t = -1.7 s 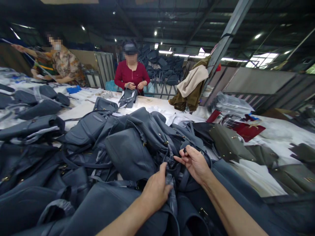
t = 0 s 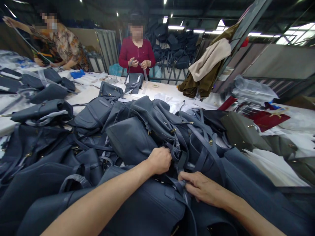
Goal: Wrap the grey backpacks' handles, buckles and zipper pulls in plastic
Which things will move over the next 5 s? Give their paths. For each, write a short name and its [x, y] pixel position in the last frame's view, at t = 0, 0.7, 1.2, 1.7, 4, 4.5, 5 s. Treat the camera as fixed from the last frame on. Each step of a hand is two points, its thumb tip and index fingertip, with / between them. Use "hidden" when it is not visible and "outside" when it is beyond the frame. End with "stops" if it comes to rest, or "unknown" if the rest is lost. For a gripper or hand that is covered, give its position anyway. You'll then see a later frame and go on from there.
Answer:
black webbing strap: [176, 170] [178, 167] [177, 158] [175, 160] hidden [175, 156] [173, 155]
left hand: [171, 161]/[170, 162] [180, 157]/[177, 159] [178, 157]/[174, 160] [177, 175]/[174, 173] unknown
right hand: [188, 186]/[185, 191] [190, 181]/[184, 185] [177, 158]/[172, 156] [173, 151]/[178, 161] unknown

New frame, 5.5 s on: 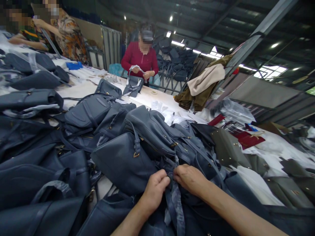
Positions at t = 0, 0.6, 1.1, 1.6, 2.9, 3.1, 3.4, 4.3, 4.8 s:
black webbing strap: [170, 172] [170, 179] [175, 177] [175, 182] [180, 173] [181, 174] [182, 175] [165, 179] [159, 188]
grey backpack: [199, 220] [199, 220] [199, 220] [199, 220] [199, 220] [199, 220] [199, 220] [199, 220] [226, 196]
left hand: [171, 178]/[162, 183] [168, 188]/[167, 196] [169, 181]/[172, 182] [168, 193]/[170, 199] [164, 191]/[167, 173] [164, 190]/[168, 175] [166, 188]/[169, 178] [180, 182]/[183, 191] [177, 187]/[174, 201]
right hand: [176, 175]/[176, 177] [175, 176]/[174, 180] [181, 182]/[177, 180] [186, 193]/[179, 180] [185, 170]/[185, 180] [187, 173]/[186, 182] [191, 180]/[191, 190] [185, 183]/[179, 185] [203, 211]/[193, 213]

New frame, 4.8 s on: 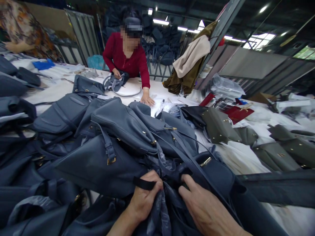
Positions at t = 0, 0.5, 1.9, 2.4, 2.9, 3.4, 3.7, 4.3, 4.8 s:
black webbing strap: [145, 184] [144, 194] [156, 165] [140, 156] [167, 161] [156, 163] [159, 168] [154, 165] [155, 164]
grey backpack: [209, 180] [201, 185] [191, 205] stops
left hand: [161, 180]/[160, 194] [165, 188]/[166, 198] [167, 158]/[164, 172] [149, 150]/[147, 164] [171, 147]/[171, 156] [152, 182]/[160, 181] [149, 173]/[163, 166] [151, 174]/[156, 172] [152, 180]/[155, 172]
right hand: [191, 197]/[182, 200] [170, 180]/[168, 182] unknown

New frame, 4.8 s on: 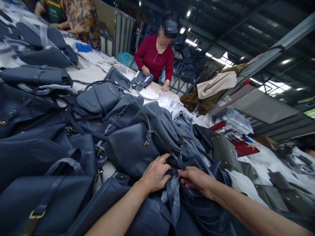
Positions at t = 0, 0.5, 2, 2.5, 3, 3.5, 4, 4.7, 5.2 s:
black webbing strap: [174, 165] [177, 169] [188, 180] [185, 177] [190, 178] [194, 176] [182, 188] stops
grey backpack: [202, 206] [202, 206] [202, 206] [221, 222] [232, 215] [234, 212] [230, 214] [216, 219] [215, 220]
left hand: [169, 177]/[173, 172] [171, 168]/[171, 169] [179, 184]/[184, 185] [177, 183]/[178, 184] [178, 186]/[177, 190] [175, 187]/[176, 190] [175, 182]/[180, 185] [173, 192]/[176, 197] [174, 195]/[175, 200]
right hand: [175, 173]/[180, 177] [177, 171]/[181, 178] [192, 187]/[185, 169] [188, 187]/[190, 189] [202, 173]/[204, 188] [202, 174]/[197, 172] [190, 216]/[181, 217] [187, 192]/[181, 190] [186, 186]/[179, 187]

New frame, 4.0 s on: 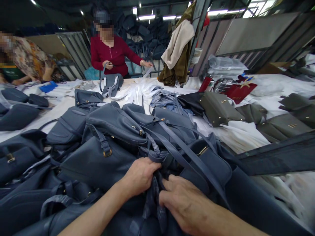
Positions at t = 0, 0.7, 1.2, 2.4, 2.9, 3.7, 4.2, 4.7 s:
black webbing strap: [160, 174] [161, 173] [163, 173] [152, 170] [151, 173] [152, 177] [165, 183] [150, 173]
grey backpack: [204, 180] [195, 191] [194, 191] [188, 192] [187, 196] [191, 196] [204, 206] [191, 201]
left hand: [153, 172]/[161, 172] [154, 182]/[160, 185] [155, 185]/[160, 188] [149, 200]/[155, 203] [152, 200]/[156, 203] [150, 199]/[155, 202] [150, 202]/[154, 206] [151, 202]/[152, 205]
right hand: [169, 200]/[161, 206] [167, 176]/[164, 176] [165, 170]/[162, 173] [162, 169]/[159, 166] [163, 170]/[159, 170] [154, 164]/[158, 173] [169, 174]/[179, 190] [160, 165]/[164, 165]

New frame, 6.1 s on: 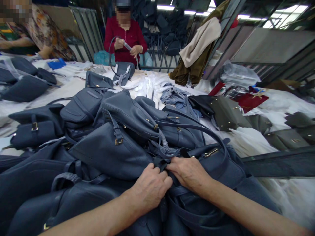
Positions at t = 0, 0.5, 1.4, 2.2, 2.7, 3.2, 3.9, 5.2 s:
black webbing strap: [162, 164] [163, 165] [163, 165] [163, 166] [167, 172] [174, 185] [181, 162] [185, 153]
right hand: [172, 169]/[169, 172] [172, 165]/[170, 170] [170, 166]/[168, 168] [172, 172]/[163, 163] [177, 179]/[173, 174] unknown

